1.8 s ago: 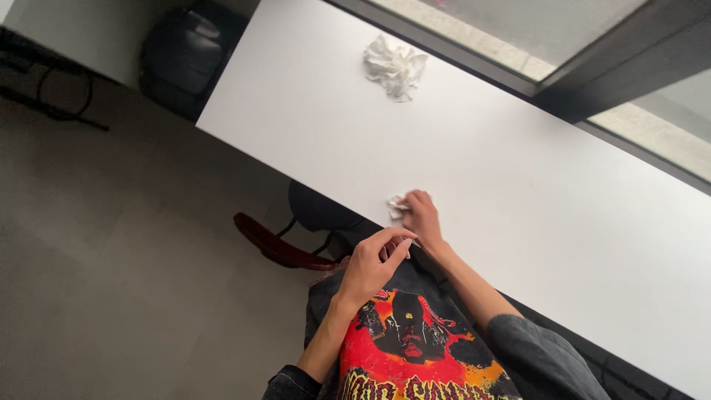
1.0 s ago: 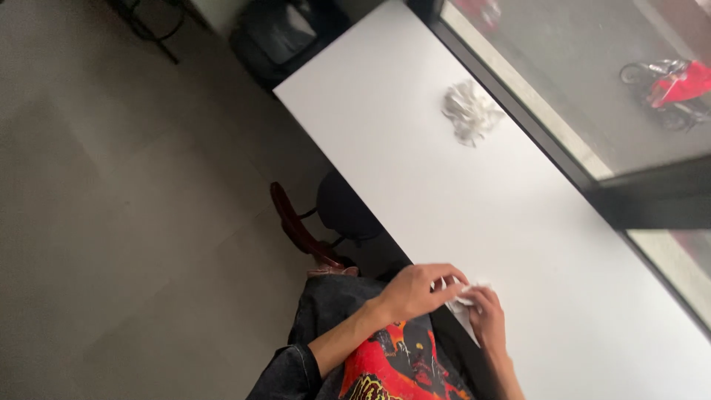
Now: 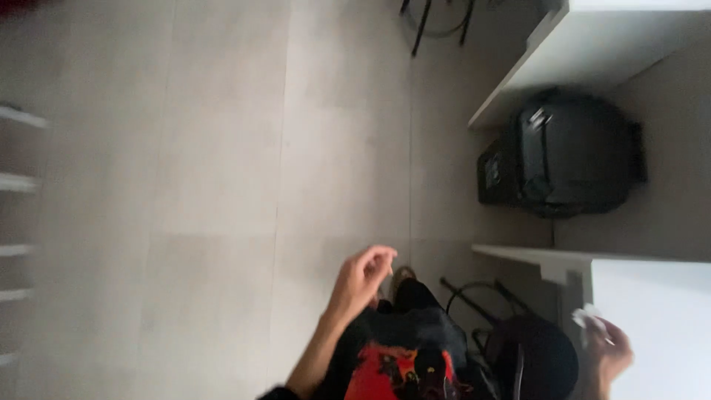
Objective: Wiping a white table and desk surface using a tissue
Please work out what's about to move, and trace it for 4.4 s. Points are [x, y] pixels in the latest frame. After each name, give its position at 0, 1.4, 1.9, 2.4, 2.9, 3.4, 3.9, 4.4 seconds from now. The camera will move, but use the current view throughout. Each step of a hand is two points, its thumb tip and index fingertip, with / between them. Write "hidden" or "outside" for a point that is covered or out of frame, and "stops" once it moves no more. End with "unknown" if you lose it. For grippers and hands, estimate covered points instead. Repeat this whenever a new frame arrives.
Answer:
small crumpled white tissue: [588, 319] [571, 359] [702, 366] [693, 347] [576, 395] outside outside outside
left hand: [391, 261]/[396, 259] outside outside outside outside outside outside outside
right hand: [589, 317]/[594, 319] [576, 360]/[579, 359] outside [706, 358]/[706, 352] outside outside outside outside

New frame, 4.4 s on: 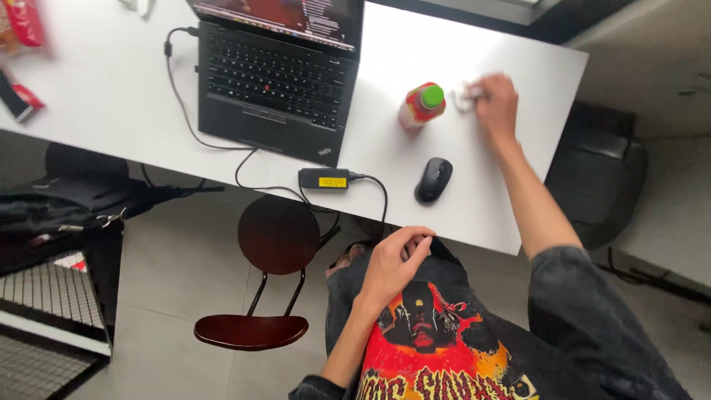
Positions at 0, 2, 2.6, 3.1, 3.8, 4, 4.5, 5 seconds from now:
small crumpled white tissue: [465, 98] [467, 173] [481, 148] [454, 212] [449, 114] [442, 128] [431, 165] [276, 192]
left hand: [429, 241]/[433, 234] outside [457, 274]/[459, 256] [429, 276]/[431, 262] [351, 259]/[355, 247] [352, 250]/[355, 238] [324, 269]/[322, 263] [152, 373]/outside
right hand: [478, 93]/[474, 93] [482, 175]/[470, 173] [491, 148]/[490, 149] [469, 216]/[460, 211] [450, 111]/[453, 112] [447, 126]/[445, 126] [431, 165]/[432, 160] [290, 203]/[284, 199]

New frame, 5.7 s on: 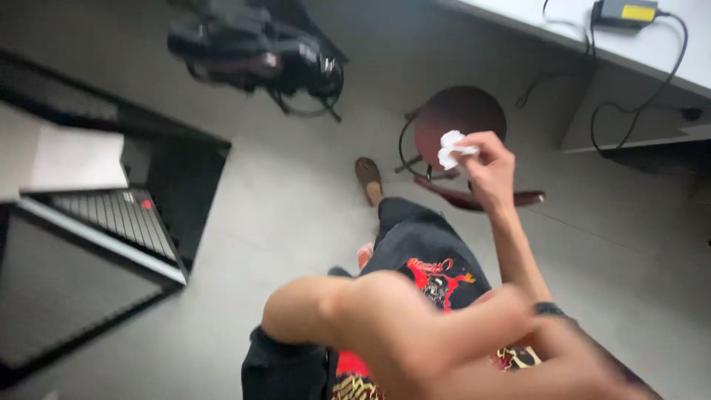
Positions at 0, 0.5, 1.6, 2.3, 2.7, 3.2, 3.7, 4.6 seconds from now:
small crumpled white tissue: [453, 150] [378, 132] [374, 54] [418, 22] [439, 7] [458, 54] outside outside
left hand: [503, 373]/outside [349, 318]/[331, 314] [332, 213]/[323, 164] [563, 115]/[570, 56] [600, 110]/[607, 58] [701, 126]/outside [525, 85]/[513, 51] [577, 34]/[561, 16]
right hand: [453, 152]/[459, 146] [378, 135]/[382, 126] [385, 69]/[374, 50] unknown

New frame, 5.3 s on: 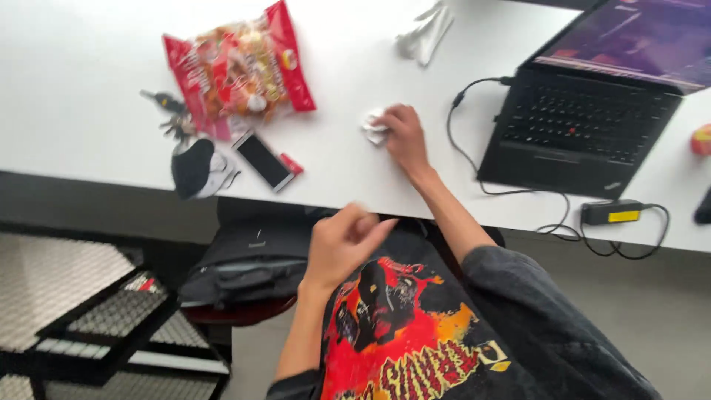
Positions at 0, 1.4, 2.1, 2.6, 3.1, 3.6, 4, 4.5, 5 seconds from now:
small crumpled white tissue: [374, 127] [357, 21] [424, 164] [405, 105] [428, 191] [391, 79] [409, 167] [395, 160] [344, 141]
left hand: [394, 226]/[370, 235] [374, 219]/[369, 215] [418, 228]/[416, 221] [395, 237]/[393, 231] [423, 234]/[424, 227] [417, 237]/[418, 234] [416, 237]/[416, 231] [407, 238]/[407, 232] [387, 243]/[388, 237]
right hand: [389, 122]/[375, 125] [374, 25]/[360, 19] [439, 160]/[425, 162] [421, 103]/[406, 105] [444, 190]/[429, 190] [410, 87]/[390, 79] [424, 164]/[411, 165] [410, 155]/[397, 162] [362, 137]/[348, 140]

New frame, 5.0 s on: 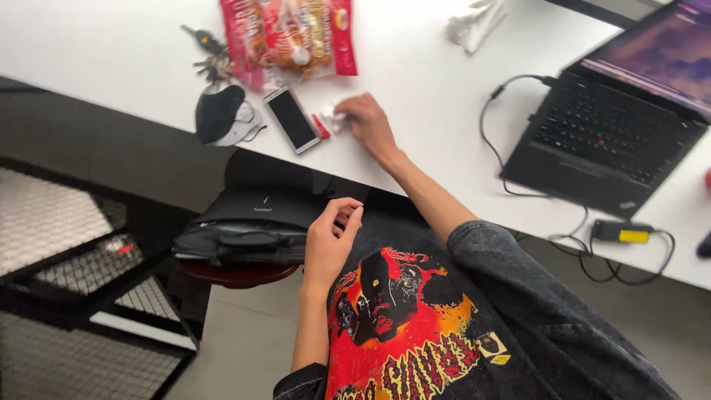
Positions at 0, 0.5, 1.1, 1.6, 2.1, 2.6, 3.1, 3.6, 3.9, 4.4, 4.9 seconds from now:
small crumpled white tissue: [333, 116] [409, 185] [404, 97] [494, 181] [467, 133] [444, 47] [436, 168] [366, 130] [344, 134] [260, 106] [201, 15]
left hand: [359, 211]/[360, 206] [379, 210]/[381, 205] [372, 211]/[374, 207] [390, 216]/[391, 208] [394, 217]/[394, 209] [394, 210]/[395, 205] [401, 213]/[401, 202] [357, 213]/[357, 204] [301, 213]/[303, 205] [163, 231]/[171, 226] [135, 220]/[148, 218]
right hand: [352, 115]/[337, 114] [426, 183]/[410, 186] [422, 109]/[405, 97] [504, 189]/[497, 182] [480, 133]/[463, 134] [456, 61]/[441, 41] [452, 173]/[436, 166] [380, 133]/[363, 135] [355, 133]/[339, 130] [259, 115]/[260, 89] [220, 19]/[192, 7]

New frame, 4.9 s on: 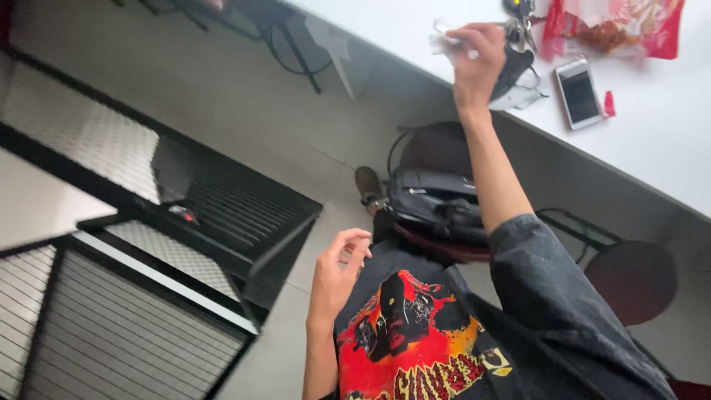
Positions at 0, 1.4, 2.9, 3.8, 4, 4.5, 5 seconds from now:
small crumpled white tissue: [448, 41] [374, 79] outside outside outside [258, 61] outside
left hand: [365, 241]/[369, 239] [289, 108]/[297, 106] [298, 63]/[305, 63] [227, 40]/[236, 40] [212, 37]/[223, 39] [225, 38]/[235, 38] [141, 66]/[152, 66]
right hand: [462, 46]/[447, 33] [391, 86]/[377, 80] outside outside outside [263, 73]/[252, 71] outside

